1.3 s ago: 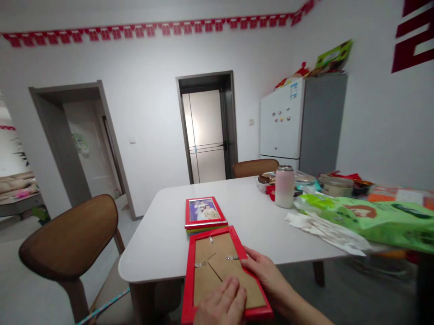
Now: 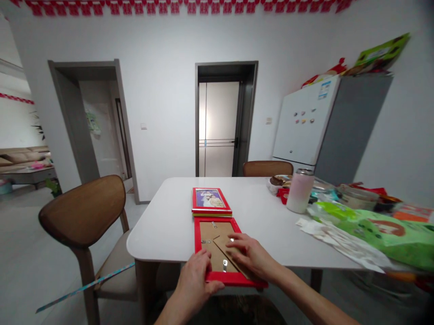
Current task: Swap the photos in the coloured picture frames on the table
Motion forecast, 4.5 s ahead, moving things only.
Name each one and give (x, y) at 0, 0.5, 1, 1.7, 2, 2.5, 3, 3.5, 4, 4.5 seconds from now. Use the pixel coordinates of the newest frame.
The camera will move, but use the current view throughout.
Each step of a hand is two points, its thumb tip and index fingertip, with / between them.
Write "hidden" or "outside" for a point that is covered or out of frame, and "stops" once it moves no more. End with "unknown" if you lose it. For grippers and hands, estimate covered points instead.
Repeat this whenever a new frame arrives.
brown frame backing board: (222, 246) (222, 246) (222, 246) (222, 246) (222, 246) (221, 241) (194, 230) (171, 243) (166, 244) (166, 244)
photo of couple in red dress and dark suit: hidden hidden hidden hidden hidden hidden (221, 248) (221, 248) (228, 249) (213, 228)
left hand: (221, 287)/(216, 266) (221, 286)/(216, 267) (221, 287)/(217, 260) (223, 289)/(215, 267) (222, 289)/(214, 264) (220, 278)/(212, 252) (181, 237)/(175, 229) (156, 245)/(154, 240) (198, 260)/(197, 243) (215, 249)/(215, 228)
right hand: (233, 252)/(226, 246) (224, 265)/(218, 267) unknown

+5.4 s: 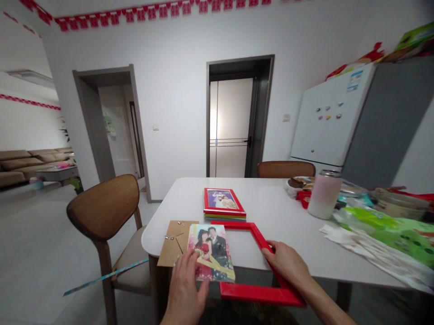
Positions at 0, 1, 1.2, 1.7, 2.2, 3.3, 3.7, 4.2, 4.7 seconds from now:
red picture frame: (248, 257) (243, 259) (242, 258) (242, 259) (242, 259) (238, 253) stops
brown frame backing board: (178, 242) (178, 242) (178, 242) (178, 242) (178, 242) (178, 242) (181, 243) (219, 249) (239, 251)
photo of couple in red dress and dark suit: (210, 252) (206, 251) (204, 245) (225, 236) (249, 254) (236, 251) (242, 246) (242, 246) hidden
left hand: (202, 277)/(199, 254) (204, 271)/(214, 254) (200, 263)/(211, 246) (214, 242)/(216, 234) (229, 279)/(222, 252) (240, 302)/(241, 275) (168, 269)/(170, 250) (214, 277)/(216, 256) (236, 277)/(238, 265)
right hand: (266, 247)/(265, 244) (262, 247)/(261, 245) (259, 244)/(258, 240) (235, 243)/(228, 242) (260, 245)/(246, 236) (249, 252)/(247, 245) (191, 260)/(193, 249) (240, 268)/(229, 249) (260, 272)/(251, 256)

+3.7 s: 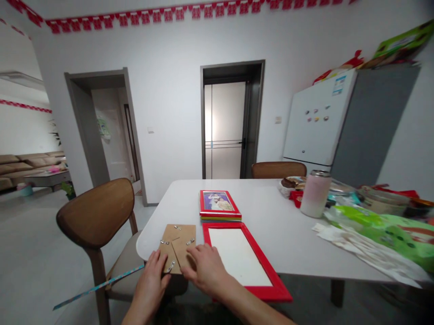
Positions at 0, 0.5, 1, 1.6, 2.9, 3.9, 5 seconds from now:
brown frame backing board: (177, 247) (215, 252) (234, 253) (233, 254) stops
left hand: (164, 275)/(166, 255) (210, 281)/(213, 259) (232, 280)/(234, 267) (241, 299)/(232, 277) (238, 300)/(230, 274) (233, 298)/(225, 267) (233, 304)/(225, 274)
right hand: (187, 265)/(189, 253) (236, 271)/(225, 252) (256, 274)/(247, 258) (250, 274)/(244, 262) (251, 273)/(238, 268) (251, 303)/(230, 284) (238, 278)/(226, 263)

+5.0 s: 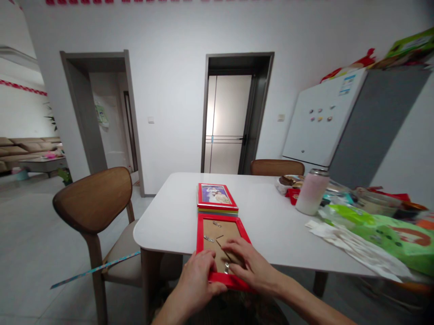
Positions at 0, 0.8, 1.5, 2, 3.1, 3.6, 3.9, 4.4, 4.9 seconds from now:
red picture frame: (224, 247) (223, 248) (226, 252) (227, 257) (288, 231) (279, 229) stops
brown frame backing board: (224, 246) (224, 246) (227, 252) (228, 257) hidden hidden hidden hidden hidden
photo of couple in red dress and dark suit: hidden hidden hidden hidden (288, 230) (278, 228) (282, 230) stops
red picture frame: (216, 196) (216, 196) (216, 196) (216, 196) (216, 196) (216, 196) (215, 195) (213, 213) (227, 242)
purple wedding photo: (216, 195) (216, 195) (216, 195) (216, 195) (216, 195) (216, 195) (216, 194) (213, 212) hidden
left hand: (225, 290)/(219, 263) (226, 295)/(219, 260) (227, 302)/(219, 262) (227, 306)/(222, 269) (280, 254)/(268, 228) (258, 244)/(250, 226) (217, 220)/(212, 215) (206, 218)/(205, 214) (243, 274)/(251, 251)
right hand: (232, 267)/(221, 253) (208, 238)/(207, 241) (217, 225)/(218, 230) (220, 219)/(222, 224) (304, 231)/(295, 225) (278, 218)/(276, 215) (219, 210)/(216, 201) (214, 229)/(211, 218) unknown

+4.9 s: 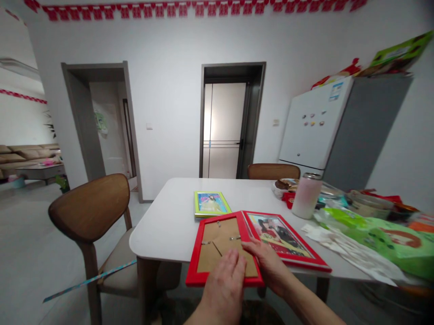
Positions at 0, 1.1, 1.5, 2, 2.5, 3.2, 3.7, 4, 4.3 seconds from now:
brown frame backing board: (222, 246) (221, 250) (218, 249) (218, 249) (218, 249) (218, 249) (217, 248) (217, 243) (213, 237)
left hand: (238, 280)/(245, 256) (220, 298)/(215, 277) (217, 295)/(213, 270) (217, 296)/(213, 276) (217, 294)/(211, 276) (218, 300)/(213, 276) (216, 293)/(214, 266) (218, 296)/(212, 256) (203, 248)/(197, 233)

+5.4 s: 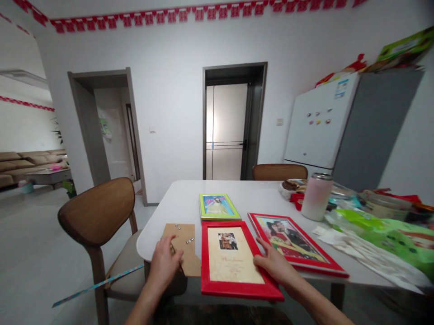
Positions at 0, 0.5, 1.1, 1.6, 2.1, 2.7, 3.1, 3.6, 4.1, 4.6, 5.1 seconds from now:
red picture frame: (233, 255) (238, 248) (237, 254) stops
brown frame backing board: (179, 248) (173, 247) (173, 247) (173, 247) (173, 247) (173, 247) (173, 247) (173, 247) (173, 247) (175, 245) (231, 253)
purple wedding photo: (232, 254) (230, 240) (202, 249) (202, 250) (203, 248) (220, 238) (240, 248) (235, 248) (234, 255) (235, 253) hidden
left hand: (180, 252)/(178, 237) (247, 259)/(250, 238) (187, 263)/(182, 250) (183, 268)/(179, 251) (200, 281)/(204, 254) (208, 242)/(207, 230) (223, 274)/(217, 250) (230, 287)/(222, 258) (223, 288)/(219, 261) (166, 270)/(169, 249) (229, 281)/(228, 258)
right hand: (257, 257)/(257, 238) (251, 242)/(253, 227) (259, 255)/(257, 246) (255, 253)/(253, 246) (215, 247)/(212, 244) unknown

